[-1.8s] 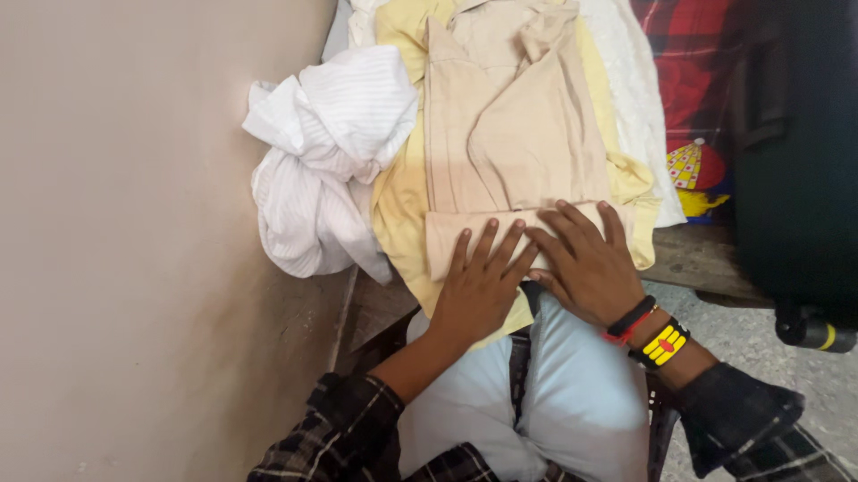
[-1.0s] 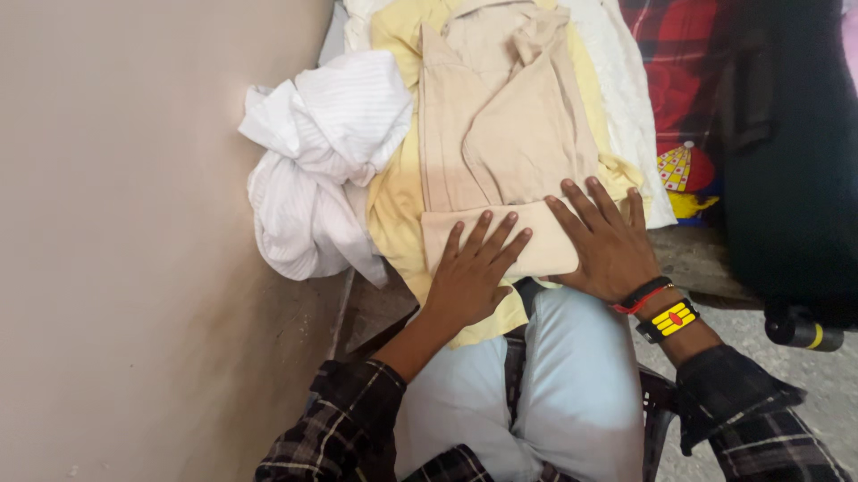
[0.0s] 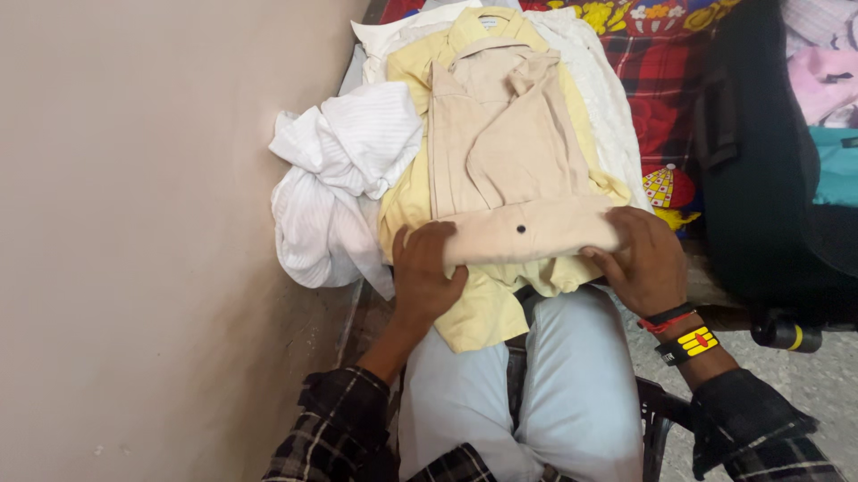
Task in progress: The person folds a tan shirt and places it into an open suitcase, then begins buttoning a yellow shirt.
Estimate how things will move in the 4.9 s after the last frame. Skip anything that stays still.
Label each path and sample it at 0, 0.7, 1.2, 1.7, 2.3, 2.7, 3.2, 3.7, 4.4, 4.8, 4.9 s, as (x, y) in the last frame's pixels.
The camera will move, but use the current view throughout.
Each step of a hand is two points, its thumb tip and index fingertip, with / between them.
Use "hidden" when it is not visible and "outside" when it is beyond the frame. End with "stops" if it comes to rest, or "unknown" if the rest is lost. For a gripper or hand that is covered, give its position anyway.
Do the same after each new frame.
tan shirt: (509, 161) (514, 155) (513, 188) (517, 183) (506, 180) (508, 177) (511, 179) (514, 179) (527, 214) stops
left hand: (460, 263)/(453, 229) (462, 231)/(446, 225) (454, 230)/(445, 244) (500, 264)/(493, 234) (493, 286)/(524, 245) (490, 290)/(524, 241) (484, 264)/(502, 235) (476, 258)/(459, 226) (472, 237)/(439, 220) (474, 236)/(454, 228) (473, 236)/(454, 230)
right hand: (584, 253)/(610, 214) (611, 230)/(625, 215) (603, 217)/(623, 210) (598, 214)/(616, 215) (546, 266)/(557, 211) (546, 265)/(557, 207) (572, 269)/(570, 223) (607, 248)/(606, 223) (612, 220)/(638, 200) (616, 220)/(632, 208) (615, 220)/(631, 208)

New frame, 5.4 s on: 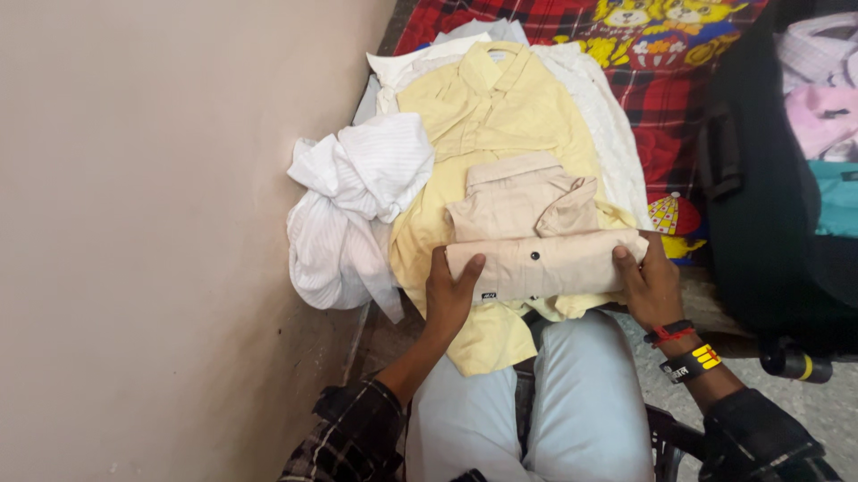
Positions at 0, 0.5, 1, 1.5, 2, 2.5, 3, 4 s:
tan shirt: (534, 238) (533, 239) (535, 237) (526, 217) (526, 226) stops
left hand: (481, 257)/(462, 253) (483, 261)/(461, 249) (484, 265)/(457, 237) (473, 195)/(444, 183) (474, 200)/(445, 190) (473, 204)/(447, 195) (474, 205)/(448, 197) (475, 204)/(451, 201)
right hand: (617, 246)/(633, 235) (615, 249)/(627, 239) (617, 239)/(629, 238) (594, 172)/(611, 188) (590, 179)/(603, 203) (587, 183)/(603, 209) (589, 184)/(605, 210) (592, 180)/(602, 198)

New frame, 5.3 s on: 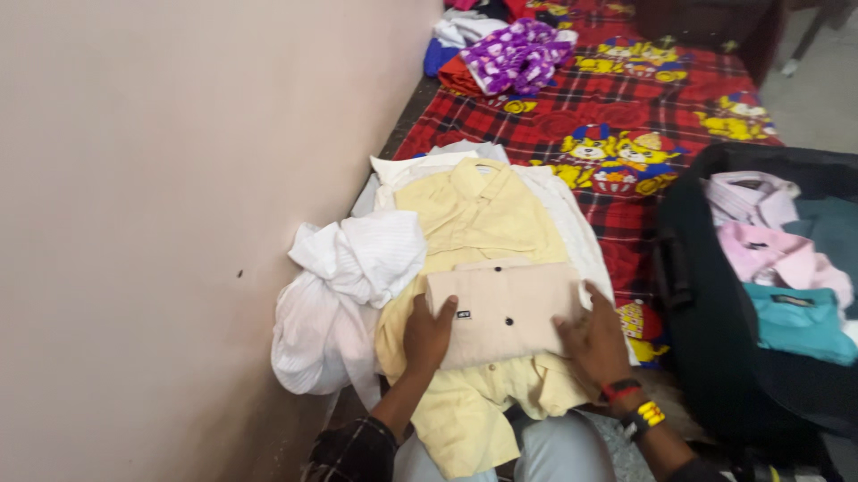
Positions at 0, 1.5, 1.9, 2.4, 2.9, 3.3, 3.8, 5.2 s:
tan shirt: (504, 315) (570, 313) (526, 319) (533, 324) (529, 322) (541, 316) (526, 324) (715, 342)
left hand: (455, 300)/(433, 298) (515, 337)/(501, 313) (459, 320)/(449, 312) (461, 307)/(451, 301) (457, 295)/(443, 291) (531, 354)/(531, 321) (470, 351)/(443, 325) (618, 323)/(616, 300)
right hand: (554, 321)/(586, 282) (597, 334)/(586, 318) (564, 384)/(586, 409) (567, 368)/(580, 339) (562, 369)/(575, 343) (548, 366)/(558, 318) (577, 344)/(604, 314) (816, 421)/(820, 392)

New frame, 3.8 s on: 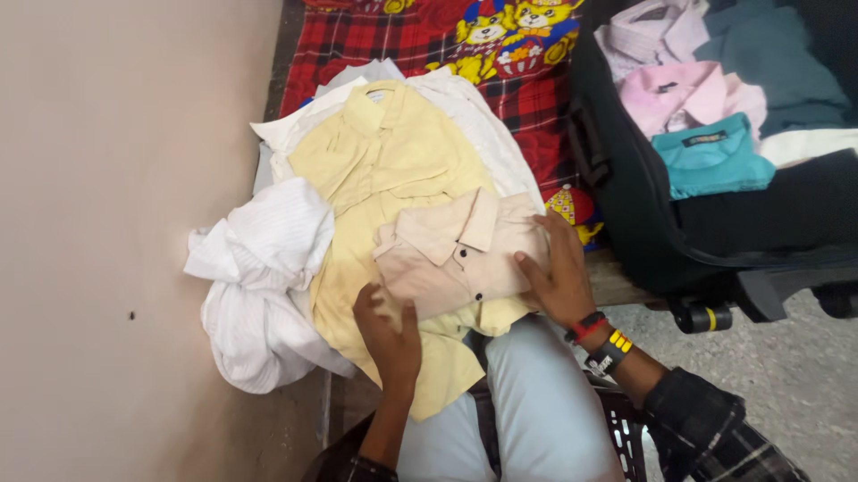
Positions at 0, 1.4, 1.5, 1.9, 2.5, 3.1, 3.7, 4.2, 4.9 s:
tan shirt: (460, 254) (644, 217) (692, 193) (735, 78) (670, 34) (662, 35) (659, 29) (658, 32) (662, 43)
left hand: (412, 299)/(377, 283) (539, 230)/(537, 204) (581, 213)/(579, 182) (662, 102)/(656, 80) (656, 63)/(598, 53) (642, 85)/(603, 29) (637, 80)/(643, 43) (639, 97)/(641, 46) (643, 94)/(645, 57)
right hand: (516, 258)/(535, 218) (754, 267)/(758, 233) (811, 232)/(812, 202) (840, 85)/(821, 80) (743, 36)/(745, 20) (726, 30)/outside (708, 43)/(713, 16) (699, 60)/(690, 21) (701, 54)/(694, 33)

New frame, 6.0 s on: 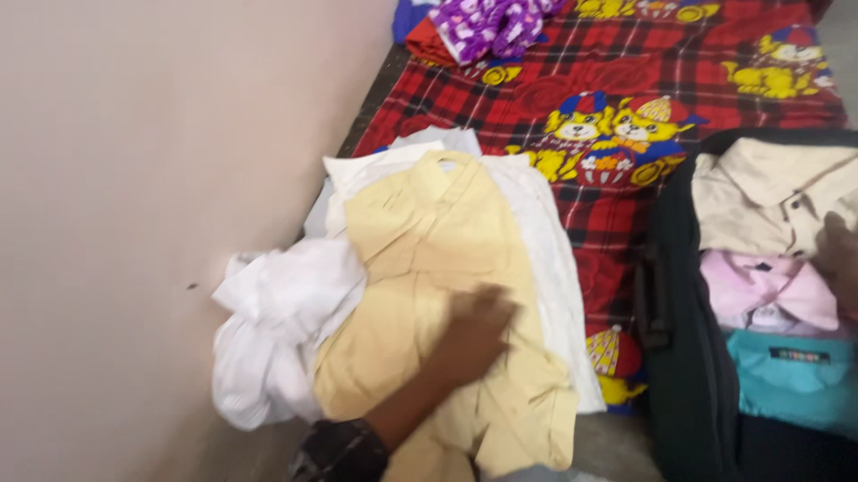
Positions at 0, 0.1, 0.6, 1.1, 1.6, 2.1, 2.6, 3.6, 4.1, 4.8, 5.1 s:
yellow shirt: (442, 295) (442, 295) (442, 295) (451, 315) (442, 322) (456, 301) (448, 301) (446, 359) (442, 347) (448, 365) (445, 382)
crumpled white striped shirt: (282, 328) (282, 328) (291, 311) (277, 296) (274, 334) stops
left hand: (518, 354)/(529, 311) (454, 363)/(453, 316) (366, 339)/(325, 302) (314, 289)/(265, 270) (422, 290)/(409, 265) (283, 219)/(256, 211) (429, 441)/(400, 394) outside/(299, 465) outside/(392, 475) outside outside
right hand: (770, 255)/(784, 216) (761, 265)/(773, 226) (550, 388)/(554, 334) (610, 354)/(614, 350) (497, 325)/(509, 291) (610, 250)/(633, 232) (528, 399)/(555, 362) outside outside outside outside

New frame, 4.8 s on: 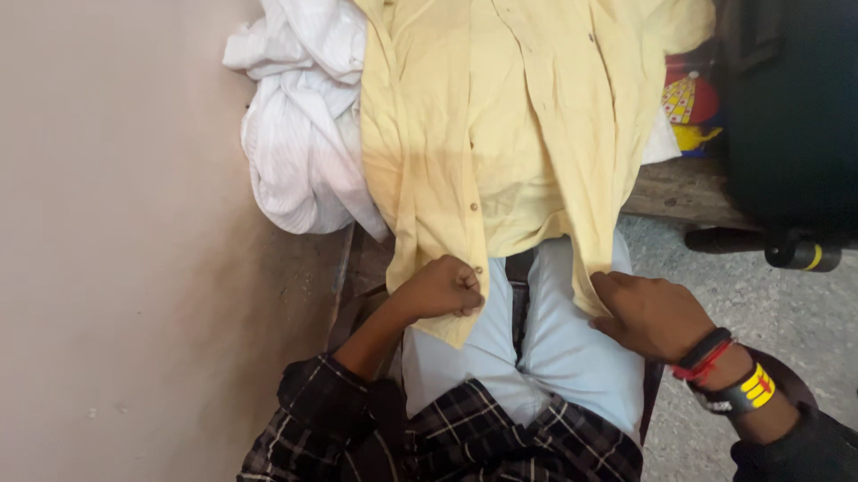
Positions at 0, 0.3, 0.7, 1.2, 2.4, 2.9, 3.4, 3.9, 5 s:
yellow shirt: (507, 134) (505, 151) (508, 164) stops
left hand: (476, 298)/(471, 300) (486, 297)/(479, 296) (480, 332)/(462, 308) (489, 256)/(473, 250) (521, 257)/(518, 266) (518, 257)/(516, 263) (531, 268)/(518, 271) (507, 239)/(515, 260) (522, 261)/(521, 265)
right hand: (596, 315)/(600, 289) (587, 363)/(570, 322) (593, 364)/(587, 328) (539, 286)/(567, 275) (537, 266)/(538, 265) (541, 266)/(529, 258) (525, 272)/(523, 260) (522, 274)/(530, 250) (540, 263)/(535, 248)

